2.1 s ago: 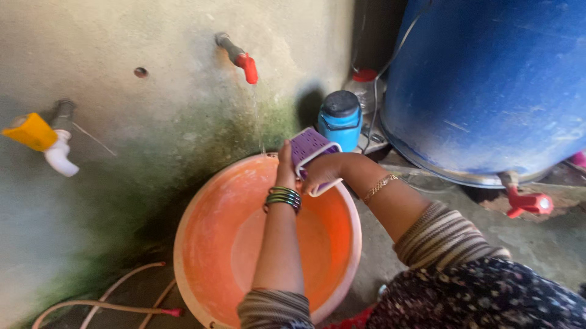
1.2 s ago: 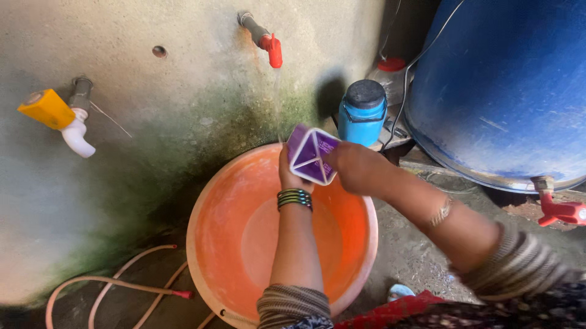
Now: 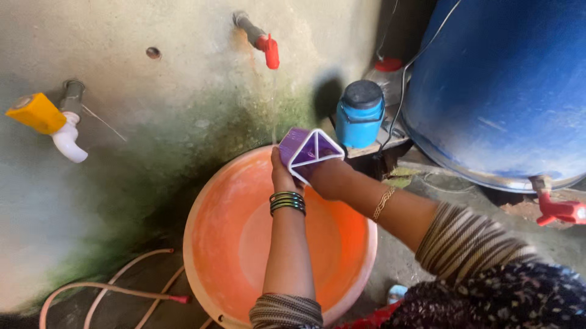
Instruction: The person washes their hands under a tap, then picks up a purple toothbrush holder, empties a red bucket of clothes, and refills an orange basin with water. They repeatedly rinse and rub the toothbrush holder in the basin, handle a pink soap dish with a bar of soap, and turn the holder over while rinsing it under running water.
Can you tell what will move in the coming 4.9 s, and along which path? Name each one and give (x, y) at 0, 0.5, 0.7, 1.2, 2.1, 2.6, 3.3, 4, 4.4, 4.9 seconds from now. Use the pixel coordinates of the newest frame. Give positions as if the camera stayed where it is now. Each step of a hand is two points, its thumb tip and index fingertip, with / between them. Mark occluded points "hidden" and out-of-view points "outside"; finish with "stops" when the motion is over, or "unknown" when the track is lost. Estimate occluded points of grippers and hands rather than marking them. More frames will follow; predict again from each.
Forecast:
purple toothbrush holder: (309, 154) (302, 149) (303, 145) (297, 119) (290, 126) (279, 142) (311, 173) (451, 179) outside outside
left hand: (273, 147)/(292, 146) (267, 155)/(284, 141) (266, 149)/(285, 140) (264, 124)/(272, 115) (299, 139)/(278, 107) (287, 137)/(265, 128) (294, 166)/(300, 160) (441, 176)/(420, 160) outside/(563, 199) outside/(558, 183)
right hand: (314, 180)/(295, 169) (296, 175)/(297, 172) (293, 173)/(296, 167) (298, 122)/(297, 120) (292, 112)/(295, 127) (282, 134)/(289, 118) (317, 148)/(329, 135) (476, 170)/(477, 151) outside outside

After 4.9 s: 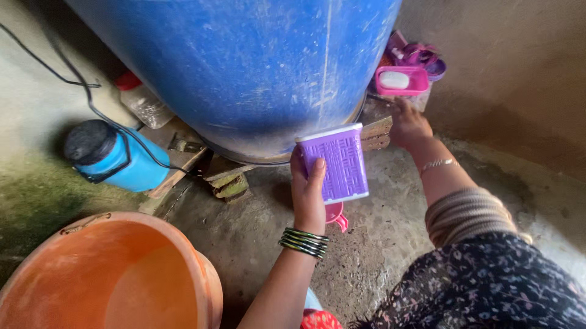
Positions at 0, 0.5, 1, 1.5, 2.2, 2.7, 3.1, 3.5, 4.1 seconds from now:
purple toothbrush holder: (335, 165) (340, 166) (331, 173) (247, 213) (240, 223) (238, 214) (223, 226) (215, 227) (162, 246)
pink soap dish: (402, 80) (403, 81) (403, 139) (306, 247) (277, 239) (277, 247) stops
white bar of soap: (394, 80) (394, 80) (393, 139) (304, 250) (277, 249) (277, 251) (287, 251) (280, 229) (220, 209)
left hand: (319, 161)/(307, 141) (325, 161)/(316, 142) (315, 170)/(307, 151) (231, 217)/(226, 198) (226, 224)/(221, 214) (223, 216)/(221, 206) (207, 230)/(205, 218) (195, 234)/(199, 222) (125, 268)/(136, 238)
right hand: (396, 120)/(395, 103) (401, 117)/(397, 101) (406, 182)/(396, 158) (330, 282)/(319, 260) (289, 246)/(289, 242) (284, 245)/(280, 236) (293, 250)/(288, 237) (295, 210)/(280, 219) (237, 185)/(231, 180)

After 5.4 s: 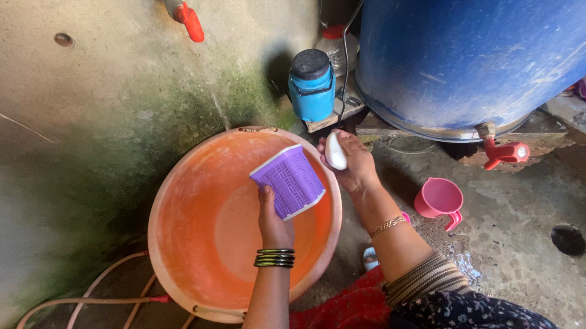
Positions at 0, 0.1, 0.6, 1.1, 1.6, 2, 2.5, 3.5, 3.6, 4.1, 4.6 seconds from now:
purple toothbrush holder: (289, 181) (292, 180) (312, 178) (342, 177) (351, 187) (314, 170) (263, 178) (345, 175) (347, 174) (352, 176) (347, 179)
white bar of soap: (335, 151) (341, 154) (346, 155) (397, 214) (392, 228) (384, 190) (384, 190) (384, 198) (384, 200) (392, 208) (392, 216)
left hand: (265, 189)/(268, 173) (270, 187)/(272, 171) (291, 181)/(290, 167) (325, 177)/(325, 166) (333, 182)/(332, 174) (298, 174)/(294, 159) (251, 187)/(252, 172) (329, 175)/(324, 167) (331, 173)/(326, 166) (338, 173)/(332, 167) (334, 177)/(328, 170)
right hand: (345, 134)/(336, 135) (353, 131)/(336, 138) (353, 135)/(342, 140) (395, 200)/(391, 199) (393, 227)/(395, 224) (338, 165)/(342, 147) (279, 184)/(290, 152) (379, 214)/(377, 194) (382, 214)/(376, 197) (389, 219)/(385, 209) (397, 223)/(393, 210)

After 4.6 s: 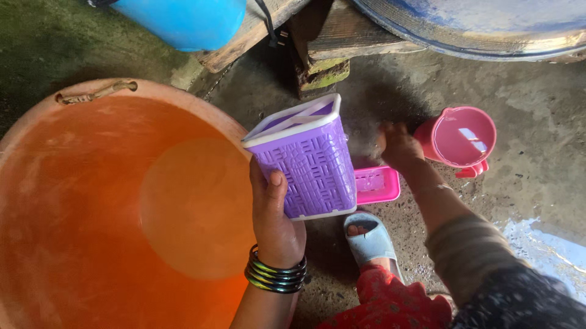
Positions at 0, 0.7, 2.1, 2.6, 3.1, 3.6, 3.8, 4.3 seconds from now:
purple toothbrush holder: (305, 160) (284, 166) outside (5, 299) (89, 258) outside (95, 260) (97, 277)
white bar of soap: (382, 140) (361, 167) stops
left hand: (273, 173)/(266, 138) (241, 191)/(245, 143) (18, 302)/outside outside (10, 286)/(59, 215) outside (23, 302)/(39, 230) (59, 279)/(76, 232)
right hand: (389, 149)/(383, 131) (370, 140)/(362, 123) (45, 315)/(8, 216) outside/(26, 193) (25, 259)/(44, 172) (54, 328)/(26, 234) (49, 214)/(95, 109) outside/(4, 123)

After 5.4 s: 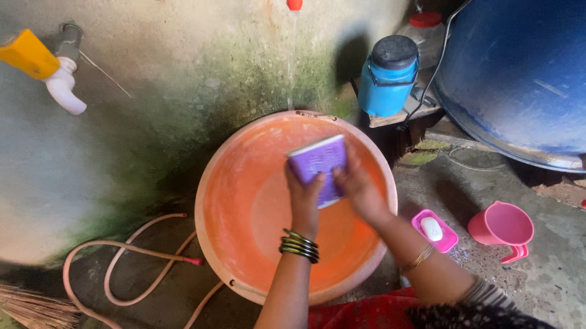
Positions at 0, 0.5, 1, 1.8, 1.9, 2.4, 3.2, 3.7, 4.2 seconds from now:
purple toothbrush holder: (319, 169) (323, 166) (331, 173) (326, 167) (320, 167) (334, 157) (352, 165) (342, 169) (337, 176)
left hand: (326, 176)/(295, 153) (334, 183)/(300, 155) (341, 193)/(323, 156) (331, 192)/(294, 152) (322, 182)/(288, 150) (323, 166)/(296, 139) (322, 169)/(330, 152) (325, 170)/(315, 151) (313, 171)/(323, 161)
right hand: (335, 169)/(347, 135) (326, 173)/(328, 166) (328, 188)/(325, 146) (357, 148)/(334, 143) (348, 157)/(333, 145) (351, 156)/(336, 149) (384, 137)/(375, 120) (345, 157)/(355, 133) (358, 147)/(352, 138)

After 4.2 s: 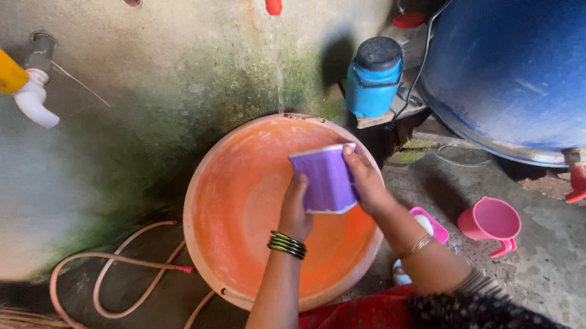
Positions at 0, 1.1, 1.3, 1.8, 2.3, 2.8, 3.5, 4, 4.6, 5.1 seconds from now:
purple toothbrush holder: (325, 179) (343, 178) (336, 194) (291, 168) (296, 170) (266, 166) (288, 172) (297, 174) (277, 169) (282, 173)
left hand: (301, 176)/(311, 164) (334, 198)/(319, 166) (335, 203)/(315, 167) (298, 182)/(265, 155) (304, 187)/(260, 153) (238, 177)/(251, 163) (256, 178)/(262, 162) (283, 181)/(266, 156) (245, 177)/(256, 158) (243, 178)/(255, 156)
right hand: (345, 150)/(340, 140) (308, 183)/(310, 154) (325, 159)/(327, 136) (303, 207)/(295, 178) (317, 179)/(317, 172) (312, 189)/(306, 163) (301, 198)/(300, 181) (316, 177)/(323, 167) (309, 191)/(305, 172) (329, 171)/(321, 161)

